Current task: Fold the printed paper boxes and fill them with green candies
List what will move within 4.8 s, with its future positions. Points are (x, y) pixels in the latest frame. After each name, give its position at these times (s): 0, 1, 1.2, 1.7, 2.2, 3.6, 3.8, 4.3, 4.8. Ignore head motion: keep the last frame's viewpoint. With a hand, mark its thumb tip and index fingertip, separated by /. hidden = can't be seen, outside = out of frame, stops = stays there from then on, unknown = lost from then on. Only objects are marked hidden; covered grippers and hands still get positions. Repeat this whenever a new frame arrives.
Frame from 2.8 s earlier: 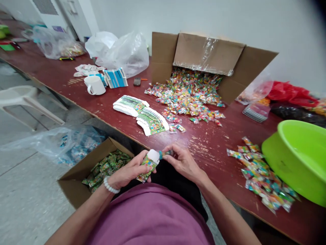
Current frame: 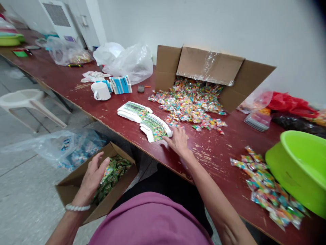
green printed paper box: (159, 133) (156, 171) (159, 176) (162, 174) (161, 176) (159, 174) (158, 172) (153, 171) (155, 171)
left hand: (109, 157)/(105, 152) (156, 177)/(172, 176) (156, 188)/(174, 184) (162, 181)/(172, 184) unknown
right hand: (163, 136)/(170, 128) (162, 152)/(160, 156) (163, 156)/(158, 155) (166, 159)/(166, 146) (164, 173)/(165, 170) (164, 157)/(161, 160) (162, 158)/(162, 153) (160, 158)/(158, 159) (158, 158)/(160, 159)

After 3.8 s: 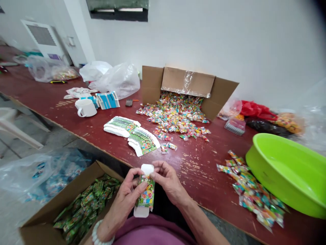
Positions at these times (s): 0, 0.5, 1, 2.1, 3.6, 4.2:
green printed paper box: (146, 191) (141, 191) (144, 189) (114, 225) (136, 201) (136, 200)
left hand: (149, 182)/(143, 175) (143, 175)/(148, 174) (143, 171)/(151, 184) (117, 228)/(121, 219) (137, 173)/(145, 182) (140, 173)/(149, 181)
right hand: (150, 175)/(150, 168) (147, 174)/(146, 176) (146, 175)/(148, 175) (172, 150)/(176, 149) (143, 189)/(141, 189) (139, 185)/(140, 186)

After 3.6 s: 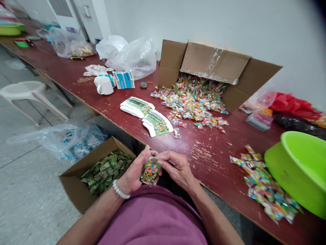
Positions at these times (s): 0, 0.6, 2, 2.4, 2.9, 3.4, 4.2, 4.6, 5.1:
green printed paper box: (160, 127) (160, 127) hidden (152, 161) (152, 156) (157, 154) (152, 166) (153, 167) (151, 169)
left hand: (152, 149)/(158, 158) (154, 149)/(162, 158) (148, 134)/(145, 122) (150, 163)/(167, 165) (162, 161)/(165, 165) (159, 156)/(149, 140) (154, 151)/(157, 148) (151, 146)/(163, 148) (154, 151)/(161, 148)

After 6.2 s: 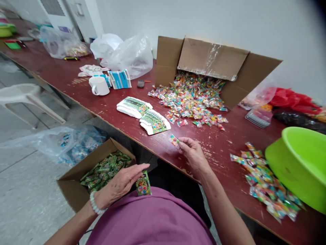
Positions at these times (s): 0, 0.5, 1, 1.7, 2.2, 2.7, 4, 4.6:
green printed paper box: (143, 184) (129, 180) (129, 175) (137, 171) (139, 166) (138, 164) (159, 176) (157, 174)
wrapped candy: (175, 142) (164, 151) (160, 153) (198, 149) hidden hidden hidden hidden
wrapped green candy: hidden hidden hidden (199, 122) (199, 122) (201, 123) (164, 168) hidden
left hand: (137, 175)/(149, 170) (131, 179)/(135, 173) (128, 176)/(135, 163) (144, 173)/(144, 163) (149, 166)/(144, 158) (150, 165)/(144, 158) (158, 157)/(168, 176) (162, 158)/(167, 161)
right hand: (178, 142)/(177, 140) (169, 152)/(169, 149) (166, 153)/(165, 150) (205, 151)/(202, 149) (211, 134)/(208, 129) (198, 124)/(197, 121) (170, 164)/(165, 163) (162, 164)/(163, 162)

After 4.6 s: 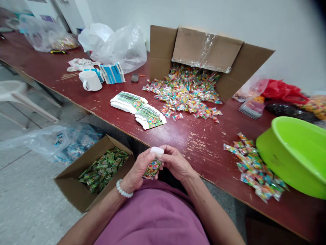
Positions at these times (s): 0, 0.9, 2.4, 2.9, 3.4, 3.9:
green printed paper box: hidden (154, 120) (149, 123) (160, 133) (171, 138) (171, 145)
green printed paper box: hidden hidden hidden (162, 135) (165, 136) (169, 137)
left hand: (157, 151)/(163, 154) (154, 150)/(162, 149) (135, 133)/(133, 123) (153, 132)/(156, 136) (167, 148)/(170, 142) (164, 142)/(170, 140)
right hand: (157, 156)/(158, 155) (154, 160)/(152, 160) (161, 122)/(165, 126) (173, 128)/(173, 127) (170, 135)/(173, 122) (174, 141)/(175, 122)

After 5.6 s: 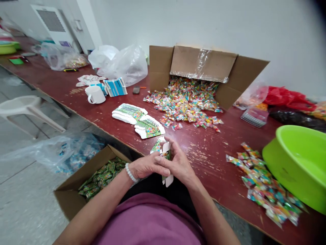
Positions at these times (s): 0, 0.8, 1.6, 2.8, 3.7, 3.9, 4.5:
green printed paper box: (166, 165) (157, 170) (156, 178) (157, 168) (150, 172) (152, 170) (158, 166)
left hand: (173, 175)/(175, 168) (159, 183)/(169, 173) (159, 173)/(161, 187) (159, 170)/(153, 149) (154, 156)/(161, 160) (154, 153)/(164, 166) (163, 152)/(170, 159)
right hand: (157, 158)/(164, 136) (163, 167)/(163, 153) (165, 170)/(166, 168) (164, 158)/(167, 148) (159, 163)/(157, 162) (159, 159)/(159, 161) (164, 156)/(167, 160)

